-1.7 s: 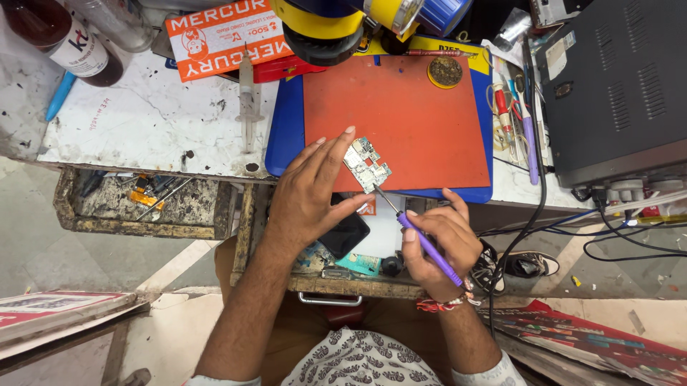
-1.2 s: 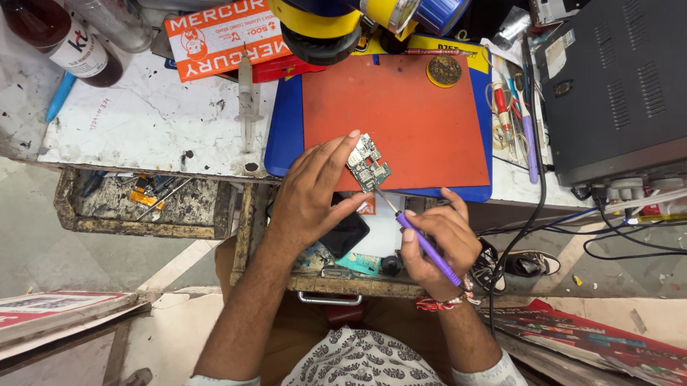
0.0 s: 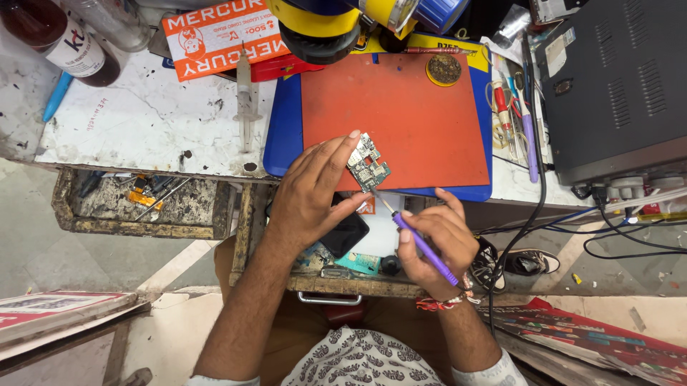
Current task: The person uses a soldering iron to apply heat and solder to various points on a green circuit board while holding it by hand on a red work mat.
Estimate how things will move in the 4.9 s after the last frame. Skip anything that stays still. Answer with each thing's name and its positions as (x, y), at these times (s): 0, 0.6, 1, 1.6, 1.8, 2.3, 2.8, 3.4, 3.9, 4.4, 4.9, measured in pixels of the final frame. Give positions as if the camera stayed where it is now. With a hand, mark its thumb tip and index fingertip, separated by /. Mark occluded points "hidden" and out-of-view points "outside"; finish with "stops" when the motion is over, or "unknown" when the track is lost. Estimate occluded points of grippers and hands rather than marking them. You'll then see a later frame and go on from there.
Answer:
left hand: (369, 201)/(354, 134) (369, 201)/(354, 134) (367, 201)/(354, 134) (365, 201)/(354, 134) (365, 201)/(354, 133) (366, 201)/(355, 134) (366, 200)/(355, 133) (369, 201)/(360, 155) stops
right hand: (404, 227)/(407, 218) (405, 225)/(408, 218) (404, 227)/(408, 220) (406, 229)/(409, 222) (408, 229)/(411, 222) (408, 231)/(410, 225) (409, 232)/(412, 225) (414, 230)/(417, 222) stops

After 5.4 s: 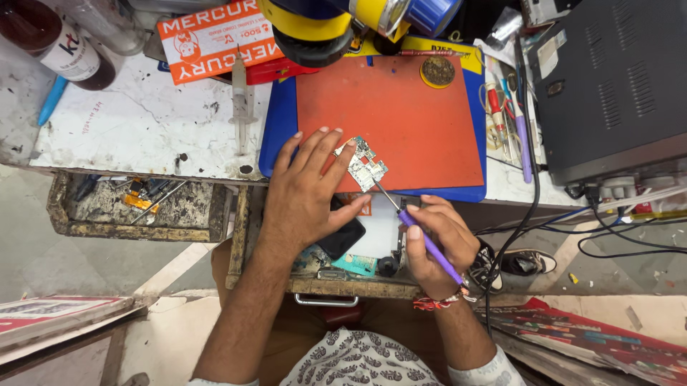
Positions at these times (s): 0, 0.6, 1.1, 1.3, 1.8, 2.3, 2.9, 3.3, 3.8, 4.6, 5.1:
small green circuit board: (362, 164) (361, 160) (356, 155) (356, 160) (361, 155) (354, 147) (349, 145) (343, 144) (339, 138) (336, 137) (331, 135)
purple-handled soldering iron: (419, 233) (424, 205) (431, 210) (428, 210) (431, 207) (430, 204) (423, 184) (417, 186) (407, 199) (427, 158) (439, 121)
left hand: (366, 200)/(350, 144) (348, 177)/(334, 127) (340, 172)/(340, 134) (339, 176)/(345, 133) (346, 165)/(347, 133) (327, 145)/(344, 125) (325, 140)/(338, 122) (319, 151)/(332, 116) (309, 139)/(331, 116) (319, 135)/(326, 112) (320, 149)/(325, 100)
right hand: (413, 222)/(412, 209) (404, 186)/(410, 179) (416, 197)/(418, 193) (416, 198)/(417, 185) (416, 195)/(418, 186) (416, 193)/(418, 185) (420, 175)/(418, 164) (406, 179)/(407, 167) (391, 187)/(397, 180) (417, 159)/(405, 144) (429, 129)/(416, 117)

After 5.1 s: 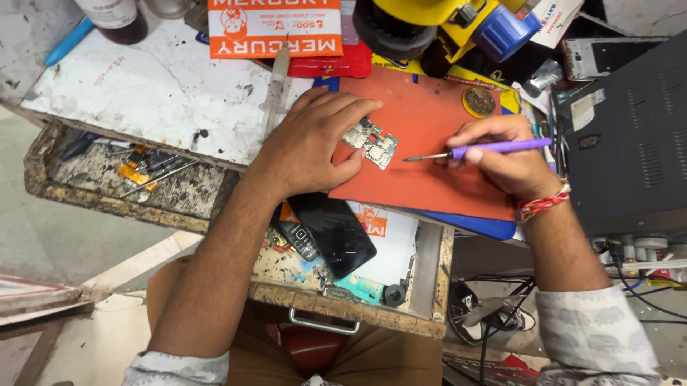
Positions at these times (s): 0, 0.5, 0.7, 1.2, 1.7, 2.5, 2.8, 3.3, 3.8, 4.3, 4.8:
purple-handled soldering iron: (479, 150) (471, 150) (473, 145) (471, 147) (470, 147) (470, 149) (469, 149) (469, 149) (469, 147) (474, 143) (472, 134)
left hand: (355, 154)/(372, 104) (362, 158)/(363, 127) (360, 153)/(365, 124) (366, 151)/(366, 125) (365, 153)/(366, 124) (364, 153)/(366, 124) (364, 154)/(365, 123) (364, 154)/(365, 123) (365, 155)/(367, 124) (344, 143)/(363, 121) (344, 141)/(365, 106)
right hand: (468, 157)/(455, 143) (465, 158)/(455, 147) (477, 152)/(458, 138) (473, 152)/(463, 140) (470, 153)/(461, 140) (472, 154)/(460, 142) (471, 155)/(460, 142) (471, 155)/(461, 142) (470, 152)/(461, 140) (471, 149)/(465, 141) (469, 139)/(461, 127)

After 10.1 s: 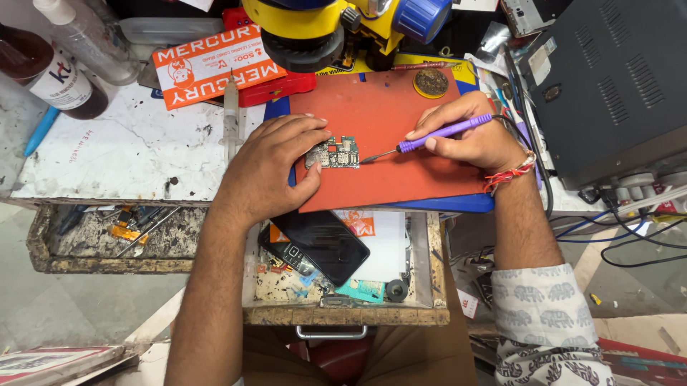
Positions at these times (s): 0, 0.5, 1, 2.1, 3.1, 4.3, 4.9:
small green circuit board: (332, 153) (332, 154) (326, 152) (326, 169) (326, 168) (325, 165) (324, 162)
left hand: (315, 168)/(326, 134) (315, 170)/(325, 134) (320, 169)/(312, 141) (317, 184)/(313, 161) (318, 183)/(313, 161) (313, 179)/(311, 157) (314, 174)/(310, 154)
right hand: (427, 148)/(417, 139) (426, 152)/(416, 142) (427, 148)/(416, 139) (420, 143)/(408, 132) (420, 144)/(407, 132) (423, 140)/(413, 128) (420, 136)/(410, 121)

